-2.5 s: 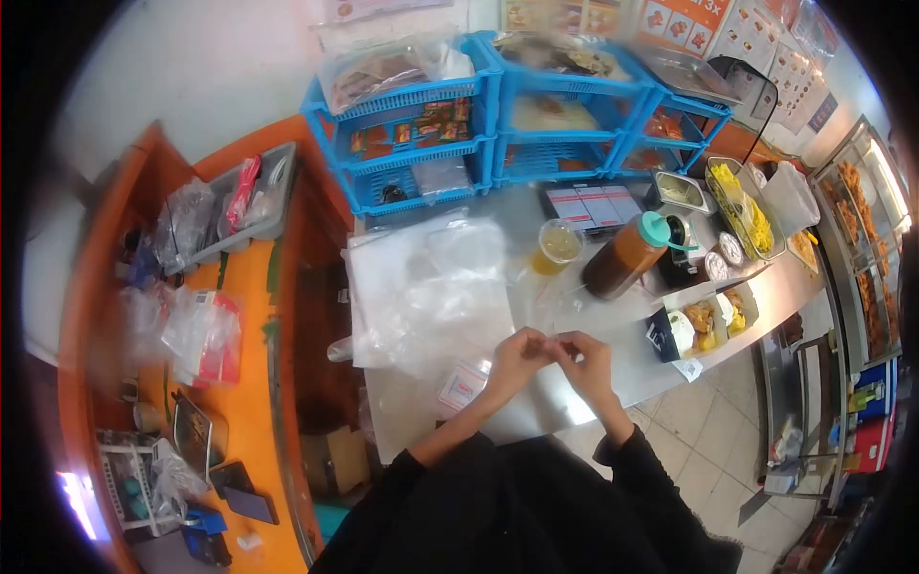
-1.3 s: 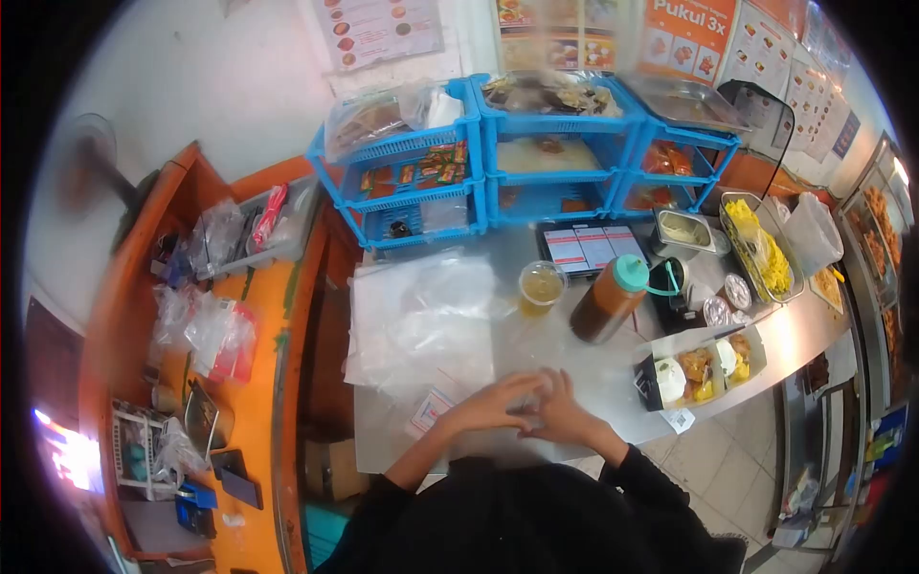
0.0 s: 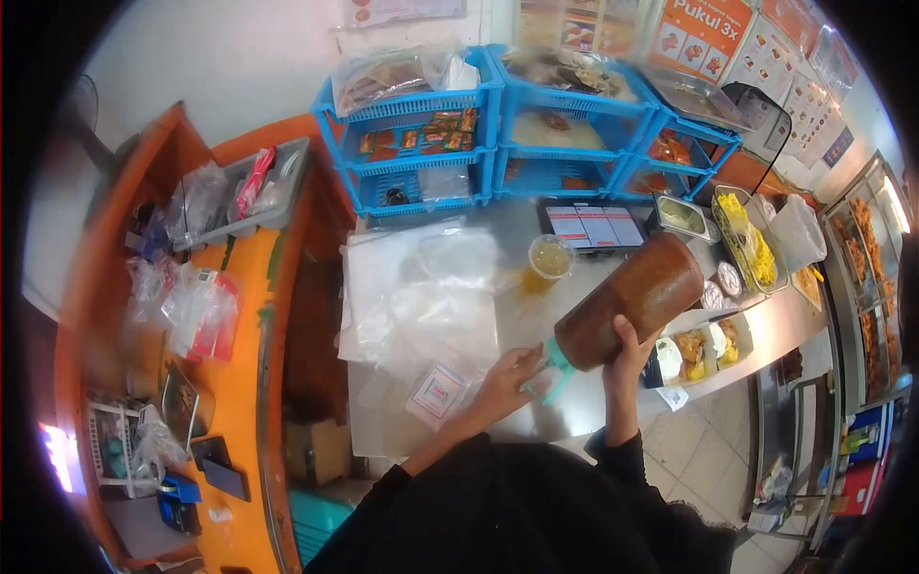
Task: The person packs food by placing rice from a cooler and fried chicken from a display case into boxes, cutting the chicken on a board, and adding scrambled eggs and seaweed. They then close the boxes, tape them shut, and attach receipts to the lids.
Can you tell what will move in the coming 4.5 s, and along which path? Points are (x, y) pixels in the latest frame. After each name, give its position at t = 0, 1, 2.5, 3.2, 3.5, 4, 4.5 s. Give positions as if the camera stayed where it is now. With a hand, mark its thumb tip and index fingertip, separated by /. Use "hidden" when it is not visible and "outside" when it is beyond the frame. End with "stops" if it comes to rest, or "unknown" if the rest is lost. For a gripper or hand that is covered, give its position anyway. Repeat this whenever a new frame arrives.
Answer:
sauce squeeze bottle with teal cap: (627, 306) (595, 290) stops
small clear sauce bag: (533, 387) (563, 382) (731, 348) hidden hidden hidden hidden
white paper receipt: (673, 397) (673, 397) hidden hidden hidden (565, 382) (538, 386)
left hand: (544, 381)/(542, 344) (568, 393)/(571, 342) (656, 357)/(656, 353) (638, 379)/(638, 365) (636, 370)/(635, 353) (544, 372)/(549, 357) (540, 409)/(539, 363)
right hand: (620, 314)/(655, 292) (627, 321)/(590, 313) (742, 348)/(756, 326) (737, 320)/(735, 319) (684, 272)/(691, 275) (722, 228)/(721, 229) (616, 377)/(618, 376)

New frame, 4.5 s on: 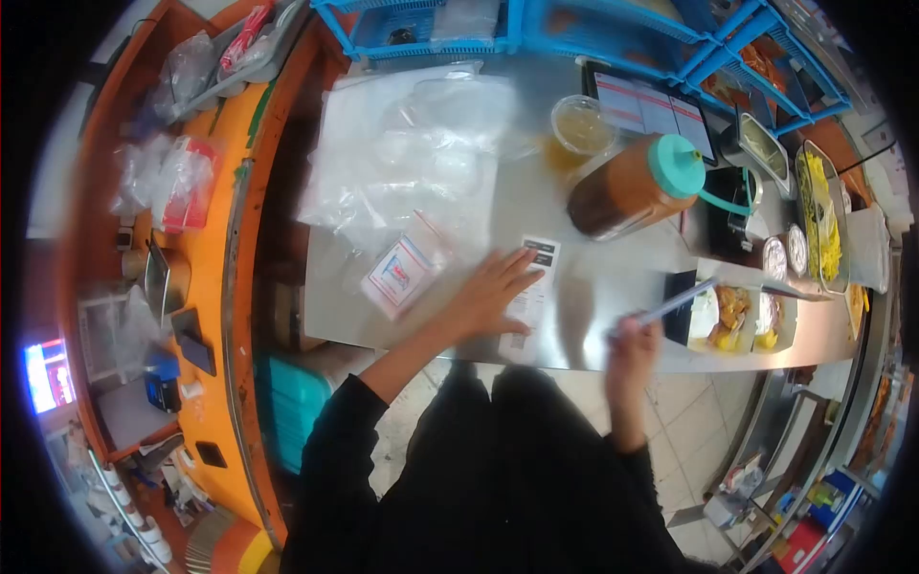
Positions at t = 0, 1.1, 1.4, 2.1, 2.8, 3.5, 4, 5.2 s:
orange Mang Katsu meal box: (714, 316) (711, 316) (695, 323) (526, 310) (528, 313) (528, 320) (525, 324) (532, 317)
white paper receipt: (530, 294) (528, 249) stops
pale blue pen: (663, 309) (638, 235) stops
left hand: (526, 323)/(539, 263) (519, 339)/(533, 266) (521, 343)/(528, 272) (502, 244)/(517, 222) (482, 240)/(499, 221) (479, 331)/(483, 287) (487, 362)/(499, 330) (499, 350)/(513, 335)
right hand: (632, 320)/(636, 318) (668, 319)/(693, 317) (659, 343)/(662, 346) (620, 258)/(627, 243) (602, 262)/(599, 238) (582, 326)/(595, 292) (568, 371)/(567, 344) (729, 250)/(725, 254)

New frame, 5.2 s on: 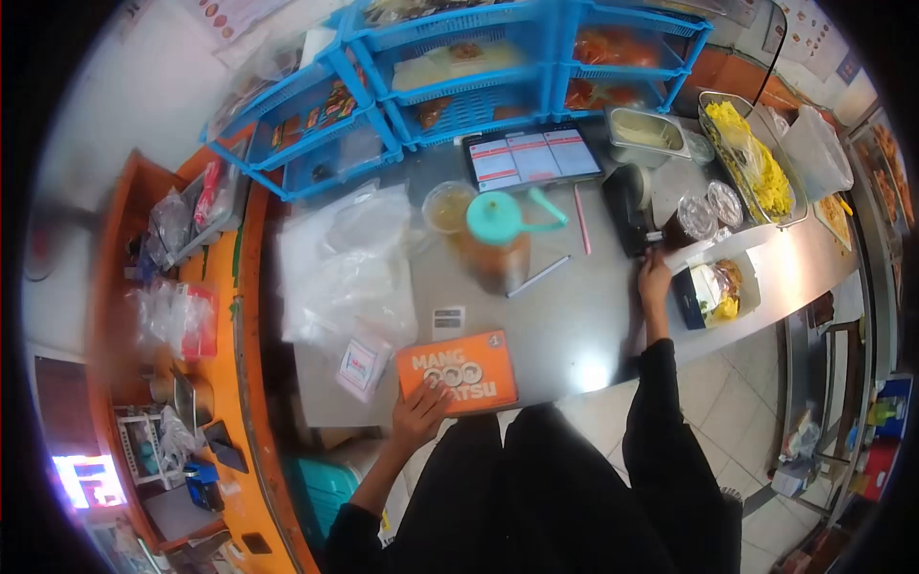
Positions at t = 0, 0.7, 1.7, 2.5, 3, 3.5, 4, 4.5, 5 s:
orange Mang Katsu meal box: (715, 291) (715, 291) (676, 308) (692, 297) (691, 309) (687, 314) (620, 342) (615, 344) (611, 351)
left hand: (444, 405)/(449, 391) (442, 408)/(448, 400) (661, 263)/(646, 256) (670, 254)/(683, 247) (651, 324)/(651, 286) (651, 356)/(661, 321) (596, 385)/(602, 375) stops
right hand: (648, 245)/(649, 250) (463, 404)/(470, 412) (738, 258)/(746, 240) (728, 256)/(726, 248) (717, 306)/(713, 280) (704, 351)/(703, 323) (663, 227)/(653, 227) (647, 245)/(649, 264) (621, 375)/(623, 389)

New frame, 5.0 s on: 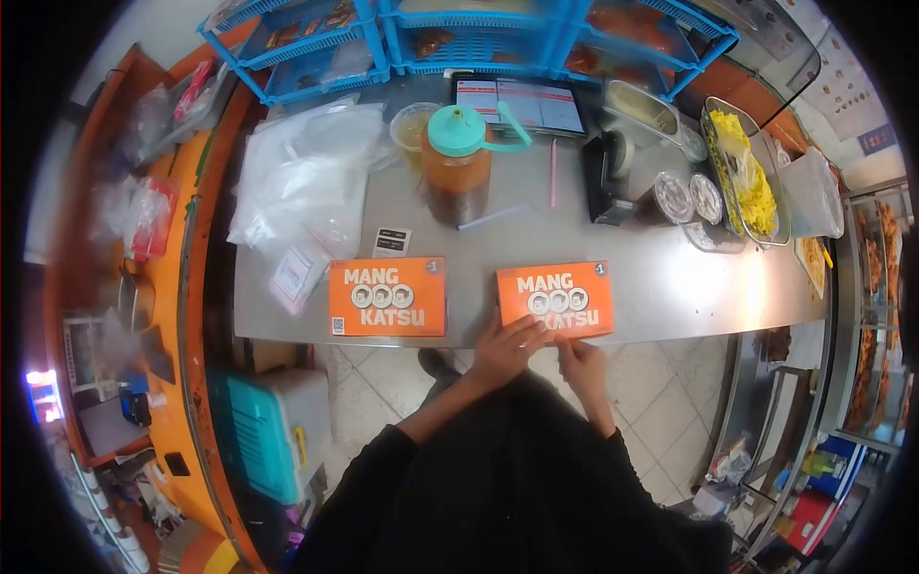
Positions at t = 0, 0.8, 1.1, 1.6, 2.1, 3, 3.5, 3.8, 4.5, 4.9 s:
orange Mang Katsu meal box: (554, 300) (486, 322) (486, 322) (566, 300) (605, 288) (583, 287) stops
white paper receipt: (391, 243) (391, 240) (388, 237) (722, 301) (567, 256) (579, 274) (583, 290) stops
left hand: (537, 342)/(545, 330) (427, 327)/(427, 260) (411, 346)/(423, 279) (539, 301)/(519, 266) (588, 301)/(588, 264) (600, 314)/(601, 276) (595, 317)/(595, 273) (595, 317)/(596, 274) (589, 346)/(596, 320) (583, 347)/(590, 328)
right hand: (561, 336)/(561, 352) (392, 238)/(388, 218) (386, 241)/(395, 229) (713, 296)/(712, 263) (590, 270)/(584, 222) (627, 213)/(620, 233) (582, 236)/(576, 230) (569, 221)/(552, 198) (637, 209)/(626, 227) (636, 243)/(628, 264)

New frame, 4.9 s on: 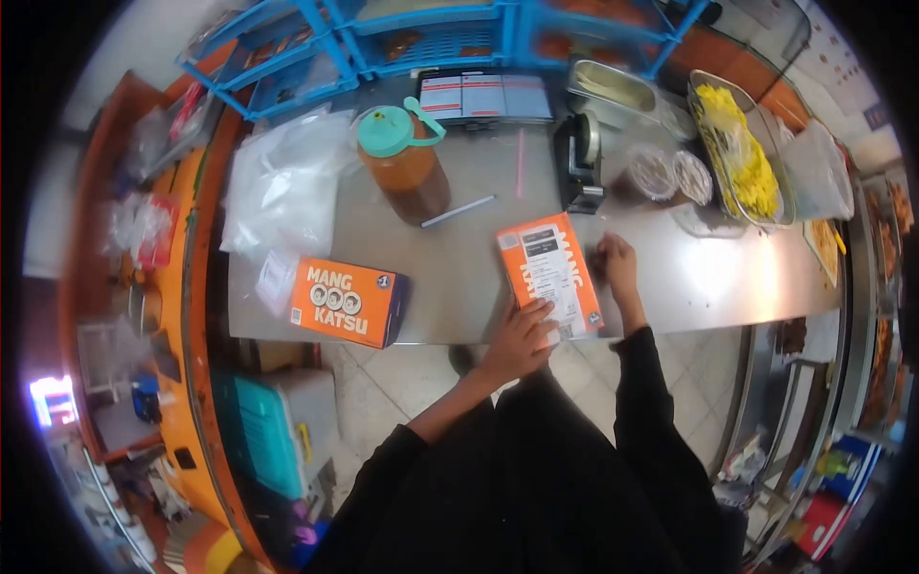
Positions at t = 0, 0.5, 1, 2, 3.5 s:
orange Mang Katsu meal box: (550, 278) (550, 279) (551, 278) (437, 296) (338, 301)
white paper receipt: (551, 280) (552, 283) (554, 284) (433, 304) (333, 299)
left hand: (551, 343)/(556, 323) (549, 340)/(554, 319) (548, 342)/(555, 322) (436, 347)/(368, 310) (310, 317)/(279, 301)
right hand: (610, 229)/(604, 253) (565, 338)/(556, 355) (559, 331)/(569, 346) (494, 307)/(498, 288) (462, 222)/(468, 193)

